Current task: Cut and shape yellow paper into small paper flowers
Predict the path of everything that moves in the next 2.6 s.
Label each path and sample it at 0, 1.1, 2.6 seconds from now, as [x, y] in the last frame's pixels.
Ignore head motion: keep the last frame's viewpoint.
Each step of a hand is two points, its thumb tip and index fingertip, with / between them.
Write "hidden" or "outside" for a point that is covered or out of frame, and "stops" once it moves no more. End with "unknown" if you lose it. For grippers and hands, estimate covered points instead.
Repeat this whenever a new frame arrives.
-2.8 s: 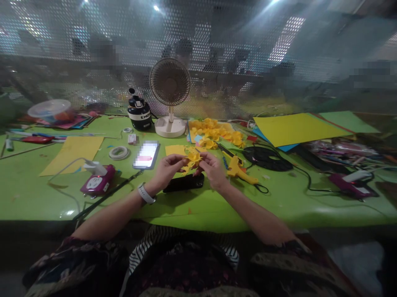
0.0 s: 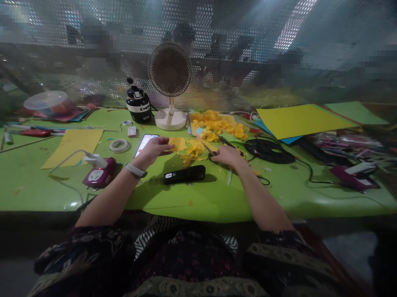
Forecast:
dark-handled scissors: [210, 152] [207, 146] [197, 153]
right hand: [212, 159]/[218, 160] [211, 155]/[215, 151] [195, 161]/[200, 159]

